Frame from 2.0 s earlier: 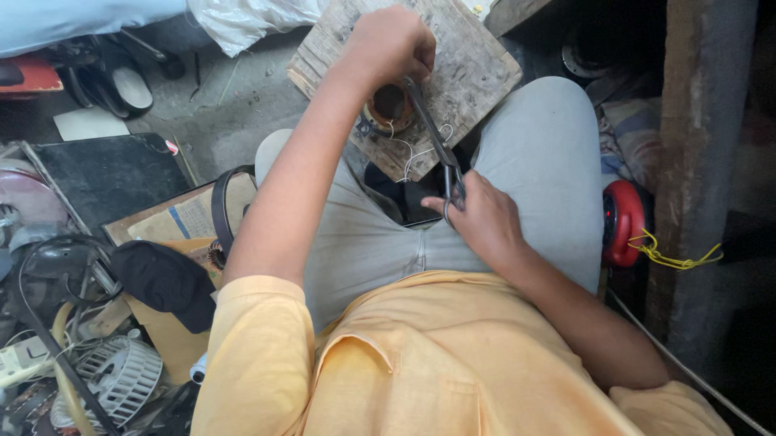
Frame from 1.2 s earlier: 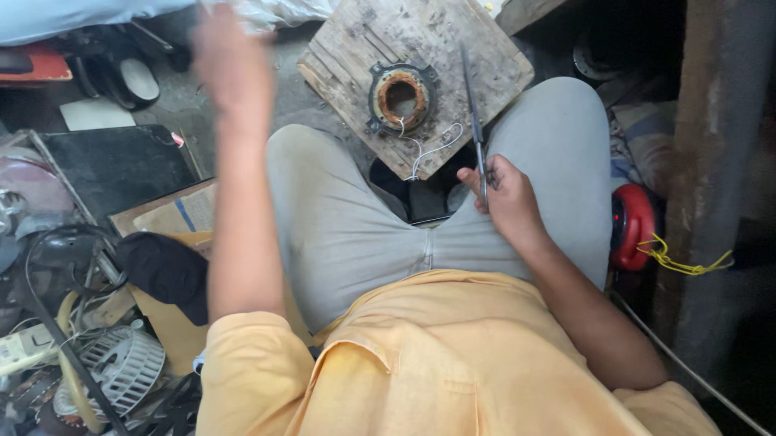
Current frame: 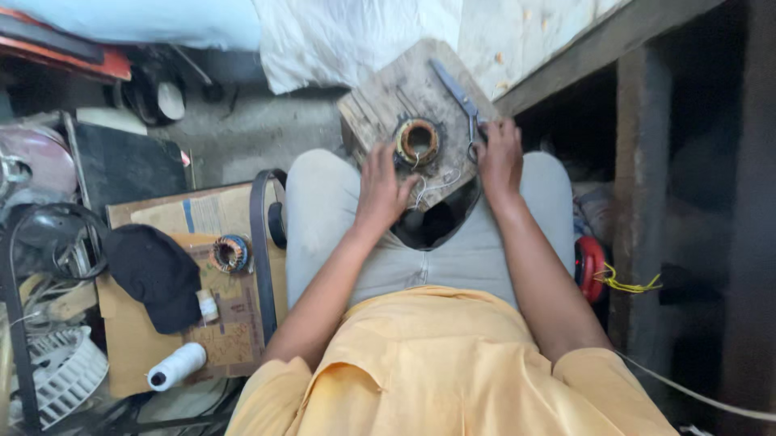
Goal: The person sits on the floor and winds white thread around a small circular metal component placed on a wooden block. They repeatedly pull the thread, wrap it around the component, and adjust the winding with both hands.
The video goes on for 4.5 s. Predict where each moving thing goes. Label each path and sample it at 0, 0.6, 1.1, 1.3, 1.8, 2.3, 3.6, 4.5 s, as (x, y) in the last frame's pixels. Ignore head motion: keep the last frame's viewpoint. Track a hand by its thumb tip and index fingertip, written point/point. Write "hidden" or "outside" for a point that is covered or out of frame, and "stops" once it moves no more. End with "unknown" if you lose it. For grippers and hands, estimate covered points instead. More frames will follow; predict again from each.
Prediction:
left hand: (414, 174)/(393, 137) (407, 183)/(403, 175) (410, 189)/(404, 182) (408, 186)/(402, 178) (412, 192)/(411, 190) (411, 186)/(406, 180) (398, 153)/(406, 145) (399, 148)/(405, 135)
right hand: (478, 142)/(483, 122) (437, 175)/(439, 172) (433, 186)/(438, 185) (432, 190)/(437, 188) (429, 207)/(433, 198) (418, 199)/(416, 189) (433, 168)/(434, 171) (431, 160)/(430, 165)

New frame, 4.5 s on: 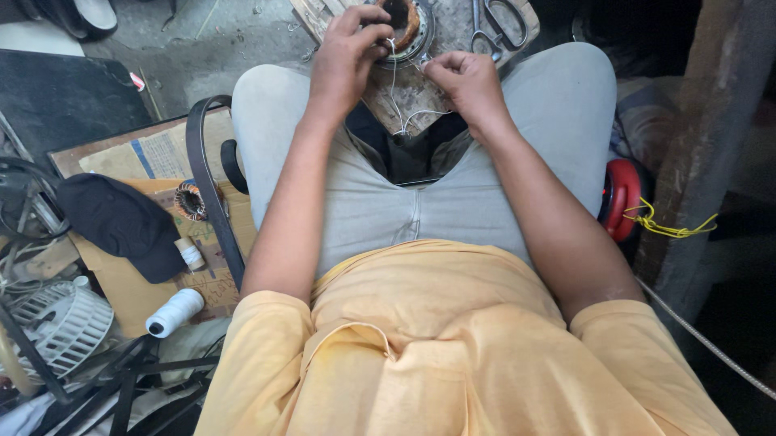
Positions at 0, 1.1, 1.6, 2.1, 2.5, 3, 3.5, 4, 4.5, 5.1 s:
round motor stator with copper windings: (404, 24) (404, 29) (416, 31) (404, 28) (404, 28) (403, 35) (373, 33) (373, 33) (373, 33) (395, 22)
length of white thread: (400, 115) (397, 114) (399, 114) (398, 79) (365, 38) (402, 61) (341, 51) (351, 66) (407, 67) (410, 64)
left hand: (380, 52)/(387, 32) (396, 54)/(397, 38) (397, 37)/(400, 26) outside outside (397, 64)/(369, 50) (137, 33)/(142, 33) (286, 67)/(275, 35) (397, 9)/outside (393, 56)/(368, 24)
right hand: (426, 68)/(426, 75) (414, 71)/(422, 68) (409, 73)/(424, 68) (413, 82)/(426, 74) (414, 85)/(425, 76) (419, 89)/(423, 79) (417, 90)/(424, 80) (416, 83)/(410, 80) (407, 98)/(403, 91) (419, 86)/(416, 76)

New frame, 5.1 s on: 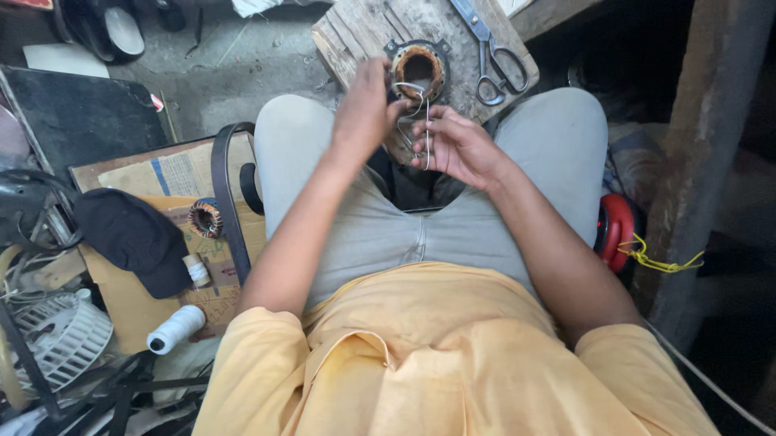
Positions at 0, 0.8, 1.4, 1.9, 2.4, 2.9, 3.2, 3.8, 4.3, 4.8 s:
length of white thread: (423, 103) (343, 96) (422, 100) (378, 97) (389, 89) (421, 140) (419, 140) (424, 128) (431, 90) (444, 117)
left hand: (408, 96)/(387, 67) (51, 102)/(35, 102) (393, 99)/(390, 94) (308, 96)/(329, 99) (322, 110)/(339, 98) (417, 210)/(426, 199) (416, 209)/(421, 198) (423, 187)/(429, 182) (385, 70)/(370, 34) (435, 117)/(418, 83)
right hand: (430, 122)/(427, 114) (467, 96)/(444, 89) (429, 133)/(430, 118) (437, 112)/(424, 117) (446, 110)/(442, 96) (420, 123)/(423, 86) (417, 129)/(418, 89) (413, 126)/(416, 90) (454, 94)/(454, 95) (471, 104)/(487, 53)

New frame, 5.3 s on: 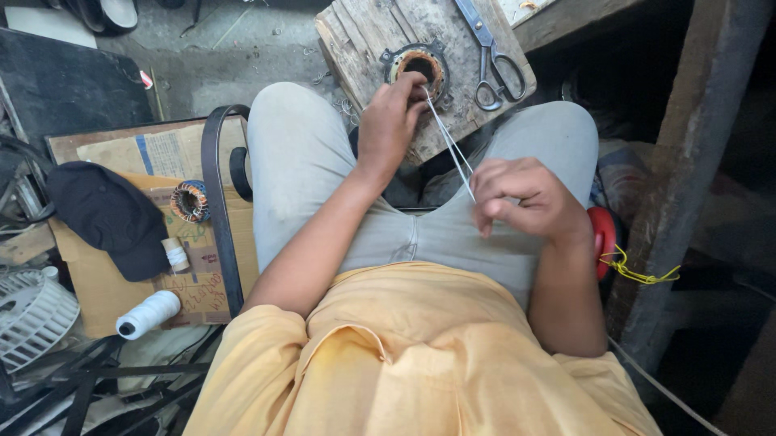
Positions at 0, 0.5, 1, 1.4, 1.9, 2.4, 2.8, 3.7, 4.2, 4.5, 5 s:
round motor stator with copper windings: (420, 73) (418, 67) (422, 51) (424, 50) (423, 53) stops
length of white thread: (450, 143) (464, 154) (450, 114) (426, 79) (431, 94) (430, 104) (428, 144) (447, 124) (452, 101) (427, 87) (422, 146)
left hand: (424, 103)/(419, 82) (420, 91)/(409, 71) (419, 82)/(410, 63) (417, 82)/(411, 64) unknown
right hand: (488, 210)/(489, 221) (533, 258)/(527, 262) (475, 137)/(491, 113) (421, 93)/(434, 89) (438, 109)/(447, 104) (425, 108)/(444, 103) (450, 218)/(443, 212) (470, 161)/(476, 157) (461, 115)/(477, 91) (427, 95)/(441, 92) (437, 231)/(439, 218)

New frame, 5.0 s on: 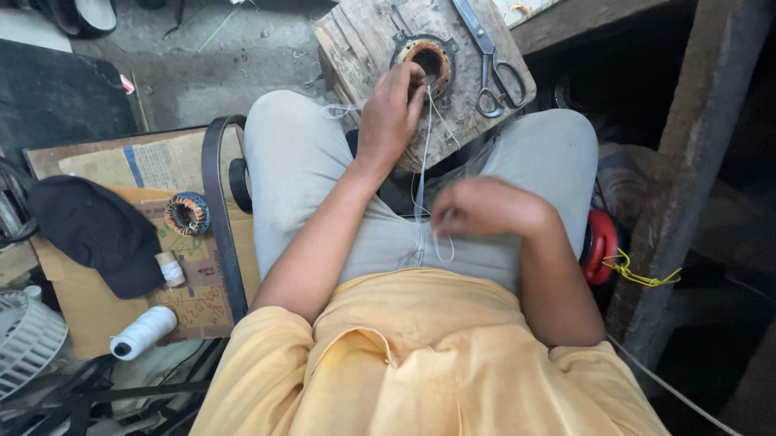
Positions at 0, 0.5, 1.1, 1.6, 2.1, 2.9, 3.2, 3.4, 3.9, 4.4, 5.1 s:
length of white thread: (426, 151) (426, 114) (447, 124) (436, 101) (445, 133) (439, 117) (429, 99) (447, 107) (441, 100) (447, 100) (436, 94)
right hand: (440, 235)/(442, 223) (424, 113)/(436, 112) (459, 175)/(470, 166) (437, 120)/(445, 119) (463, 177)/(469, 174) (452, 143)/(469, 126) (425, 113)/(426, 114) (466, 117)/(463, 119) (452, 111)/(462, 91) (455, 111)/(466, 115) (452, 92)/(448, 106)

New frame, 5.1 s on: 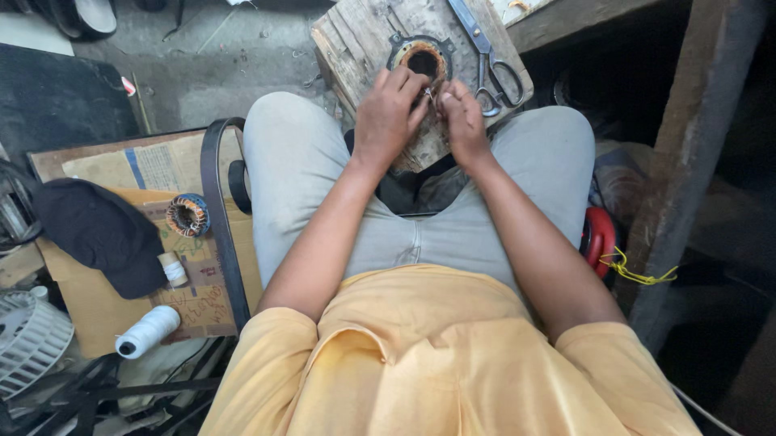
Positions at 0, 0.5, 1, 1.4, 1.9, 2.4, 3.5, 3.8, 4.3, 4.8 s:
round motor stator with copper windings: (422, 63) (407, 52) (406, 53) (415, 65) (414, 67) (408, 72) stops
length of white thread: (430, 96) (461, 123) (456, 123) (481, 89) (493, 90) (497, 103) (511, 115) (508, 115) (508, 115) (505, 110)
left hand: (425, 101)/(424, 84) (423, 100)/(423, 83) (420, 88)/(417, 80) (422, 83)/(415, 83) (421, 84)/(415, 83) (408, 81)/(401, 79) (408, 93)/(403, 88) (409, 93)/(404, 87) stops
right hand: (446, 94)/(442, 107) (417, 43)/(426, 51) (423, 24)/(425, 42) (567, 44)/(559, 52) (567, 90)/(576, 84) (431, 117)/(433, 110) (421, 117)/(429, 113) (419, 116)/(428, 112) (423, 112)/(433, 107) (419, 109)/(431, 109)

